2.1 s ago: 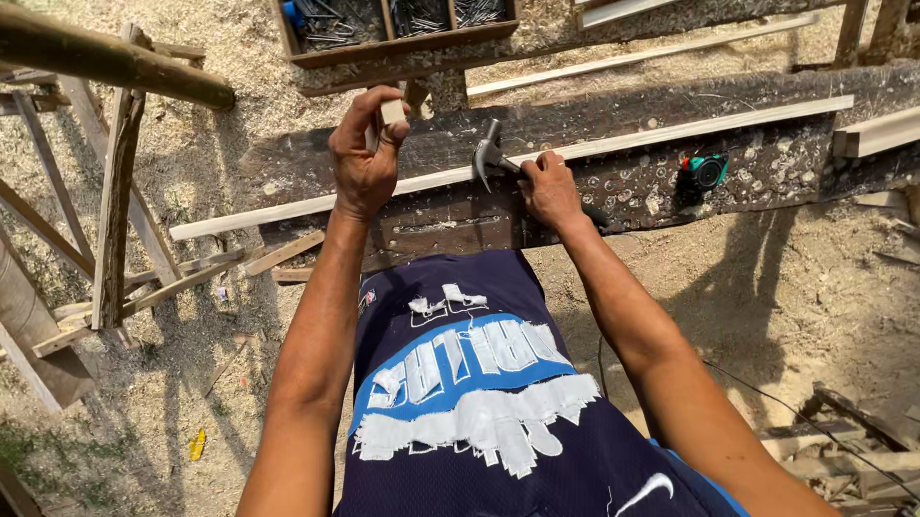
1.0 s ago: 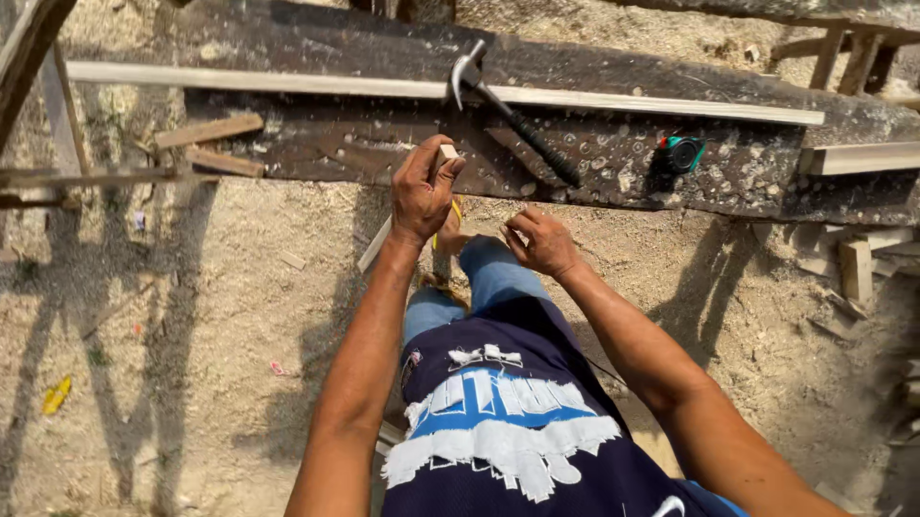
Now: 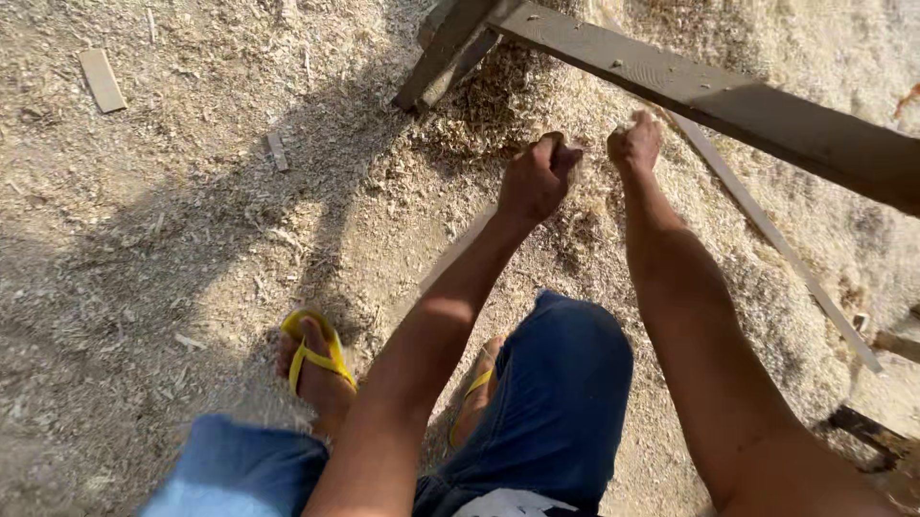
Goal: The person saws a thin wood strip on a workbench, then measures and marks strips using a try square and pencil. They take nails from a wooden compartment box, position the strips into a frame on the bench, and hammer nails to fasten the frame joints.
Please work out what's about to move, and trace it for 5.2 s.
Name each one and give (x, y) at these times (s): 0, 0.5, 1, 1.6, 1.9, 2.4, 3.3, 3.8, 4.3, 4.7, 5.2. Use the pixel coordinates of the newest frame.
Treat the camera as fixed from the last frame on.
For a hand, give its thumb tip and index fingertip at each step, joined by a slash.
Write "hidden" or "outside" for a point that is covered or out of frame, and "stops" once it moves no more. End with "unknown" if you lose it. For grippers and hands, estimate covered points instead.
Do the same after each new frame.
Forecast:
medium-length square wood post: (477, 233) hidden hidden (63, 31) hidden hidden hidden hidden hidden hidden hidden
long pale wood strip: (755, 215) (720, 169) (648, 201) hidden hidden hidden hidden hidden hidden hidden hidden
left hand: (591, 118)/(575, 134) (599, 99)/(590, 107) (517, 119)/(510, 121) outside unknown
right hand: (621, 122)/(632, 105) (617, 53)/(639, 37) (562, 164)/(568, 142) (303, 109)/(315, 34) unknown

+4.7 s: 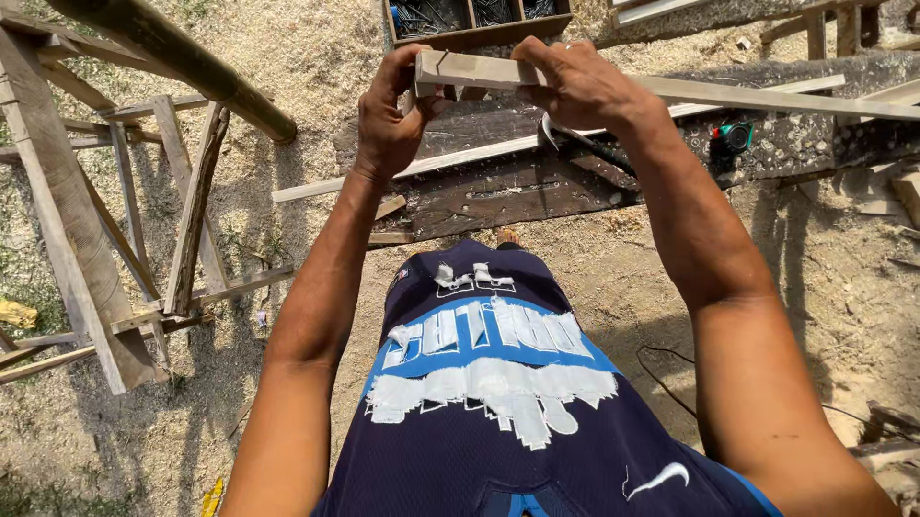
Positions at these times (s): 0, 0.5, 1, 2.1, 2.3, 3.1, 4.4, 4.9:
claw hammer with black handle: (592, 146) (592, 146) (592, 146) (487, 188) (496, 148) (449, 95) (456, 119) (467, 149)
medium-length square wood post: (425, 86) (416, 99) (413, 100) (402, 106) (407, 108) (406, 104) (412, 106) (405, 111)
long pale wood strip: (683, 90) (658, 100) (654, 101) (623, 103) (625, 107) (634, 108) (639, 104) (629, 104)
left hand: (441, 97)/(428, 56) (430, 104)/(428, 81) (426, 94)/(425, 82) (419, 97)/(420, 77) (423, 97)/(425, 78) (427, 93)/(424, 72) (416, 97)/(419, 71) (414, 103)/(414, 79)
right hand: (526, 95)/(521, 69) (500, 106)/(505, 85) (542, 99)/(549, 98) (482, 202)/(495, 202) (477, 162)/(483, 162) (439, 84)/(453, 88) (452, 90)/(460, 85) (485, 125)/(478, 166)

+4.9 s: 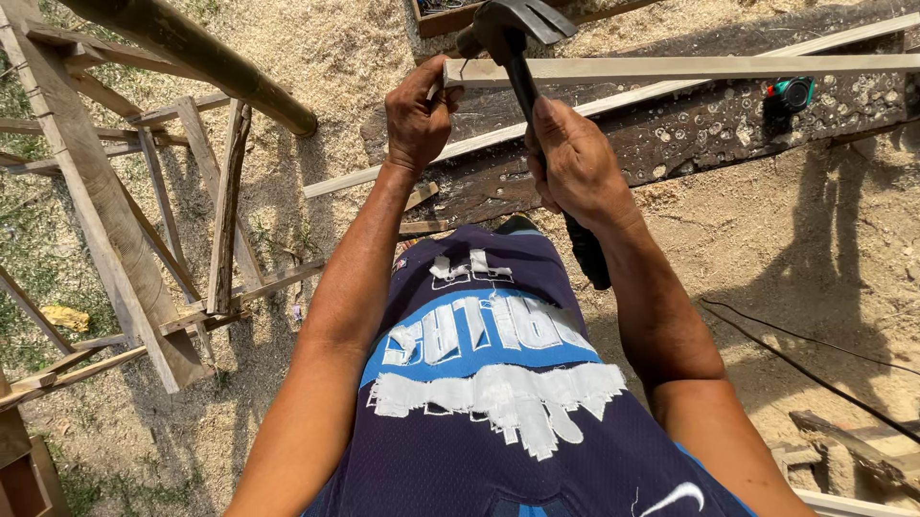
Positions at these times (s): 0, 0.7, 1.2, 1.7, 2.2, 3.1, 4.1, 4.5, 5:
claw hammer with black handle: (540, 129) (537, 113) (530, 125) (526, 116) (771, 101) (632, 73) (626, 77) (599, 75) (517, 120)
long pale wood strip: (690, 68) (689, 70) (663, 69) (672, 67) (669, 68) (688, 66) (687, 62) (663, 62) (688, 66)
right hand: (545, 102)/(535, 147) (542, 97)/(535, 142) (533, 108)/(527, 154) (530, 108)/(531, 155) (819, 93)/(707, 114) (656, 105)/(610, 131) (601, 112)/(568, 134) (585, 118)/(555, 141) (529, 111)/(534, 149)

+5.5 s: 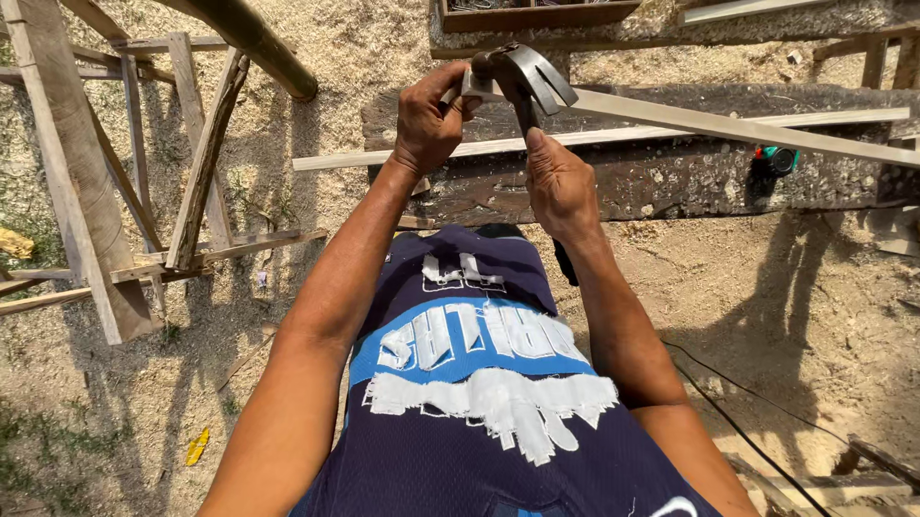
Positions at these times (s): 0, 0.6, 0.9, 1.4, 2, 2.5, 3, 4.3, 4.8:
claw hammer with black handle: (539, 144) (657, 155) (632, 188) (629, 171) (662, 147) stops
medium-length square wood post: (459, 95) (439, 104) (430, 107) (438, 126) (454, 97) (439, 102) (427, 107) (438, 106) (424, 110)
long pale wood strip: (704, 124) (729, 110) (753, 115) (676, 133) (708, 115) (678, 136) (695, 102) (700, 113) (700, 113)
left hand: (467, 92)/(477, 69) (473, 85)/(441, 31) (514, 89)/(503, 55) (624, 150)/(611, 126) (649, 117)/(641, 108) (658, 149)/(647, 151) (666, 107)/(659, 113) (652, 131)/(644, 118) (657, 116)/(644, 124)
right hand: (531, 138)/(526, 175) (637, 151)/(637, 174) (618, 188)/(628, 189) (611, 169)/(606, 166) (718, 80)/(703, 82) outside outside outside outside

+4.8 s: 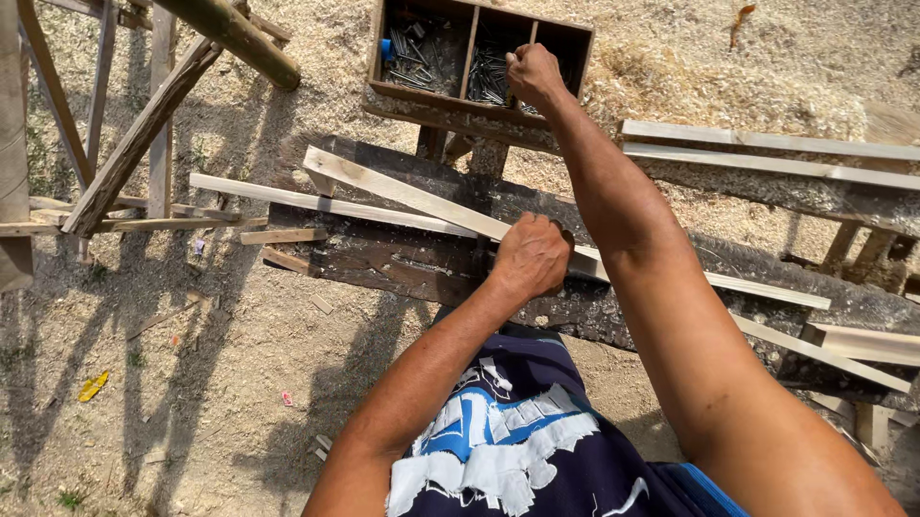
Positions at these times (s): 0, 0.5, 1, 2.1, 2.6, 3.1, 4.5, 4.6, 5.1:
medium-length square wood post: (321, 181) (327, 184) (323, 175) (400, 180) (535, 264) hidden (363, 211) (366, 212) (372, 218)
long pale wood strip: (597, 266) (589, 259) (598, 254) (634, 257) (737, 307) (768, 321) (677, 220) (675, 220) (686, 226)
short pale wood block: (871, 349) (871, 349) (871, 349) (871, 349) (879, 351) (860, 340) (581, 226) stops
small bunch of nails: (512, 57) hidden hidden (725, 328) hidden hidden hidden hidden hidden
left hand: (557, 254)/(543, 256) (565, 259)/(551, 257) (559, 249)/(551, 253) (617, 265)/(597, 244) (692, 307)/(660, 288) (682, 323)/(648, 296) (593, 223)/(601, 191) (594, 227)/(599, 194) (591, 225)/(577, 204)
right hand: (499, 46)/(504, 75) (502, 48)/(502, 65) (485, 63)/(484, 56) (743, 320)/(739, 315) (808, 349)/(825, 343) (821, 330)/(839, 315) (575, 222)/(618, 209) (573, 216)/(611, 207) (679, 225)/(653, 234)

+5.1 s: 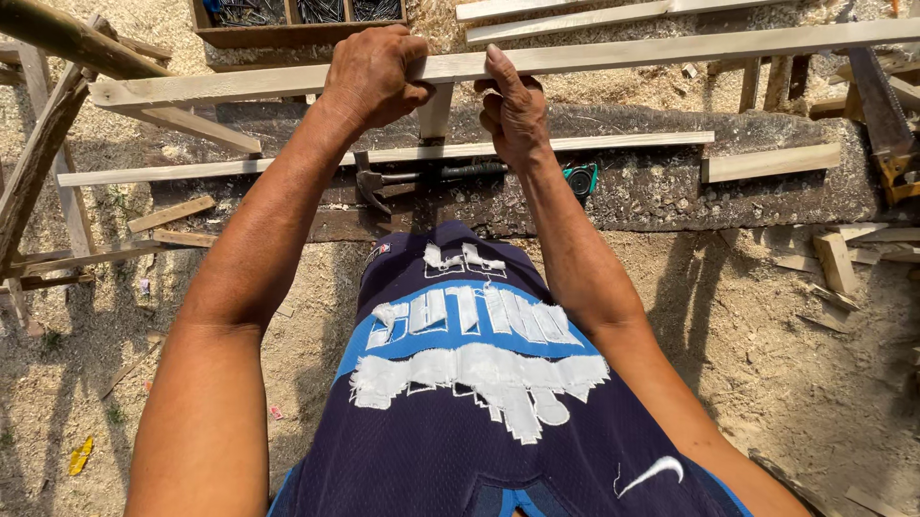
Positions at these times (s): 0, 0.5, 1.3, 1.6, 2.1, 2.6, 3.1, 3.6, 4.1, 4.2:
claw hammer with black handle: (431, 174) (431, 174) (431, 174) (431, 174) (431, 174) (431, 174) (431, 174) (431, 174) (434, 191) (442, 196)
long pale wood strip: (510, 63) (500, 62) (499, 61) (497, 59) (516, 54) (503, 55) (508, 56) (494, 52) stops
small bunch of nails: hidden hidden hidden hidden (489, 36) (447, 18) hidden hidden hidden hidden
left hand: (431, 96)/(407, 77) (430, 89)/(420, 69) (432, 86)/(422, 66) (437, 84)/(423, 69) (445, 60)/(440, 43) (441, 43)/(444, 36) (429, 50)/(428, 49) (440, 49)/(443, 43) (453, 49)/(453, 37) (455, 47)/(452, 38)
right hand: (495, 58)/(487, 84) (498, 57)/(490, 81) (501, 60)/(491, 83) (499, 53)/(488, 88) (489, 37)/(477, 7) (453, 25)/outside (525, 65)/(519, 43) (449, 176)/(453, 154) (434, 200)/(436, 185) (436, 204)/(439, 186)

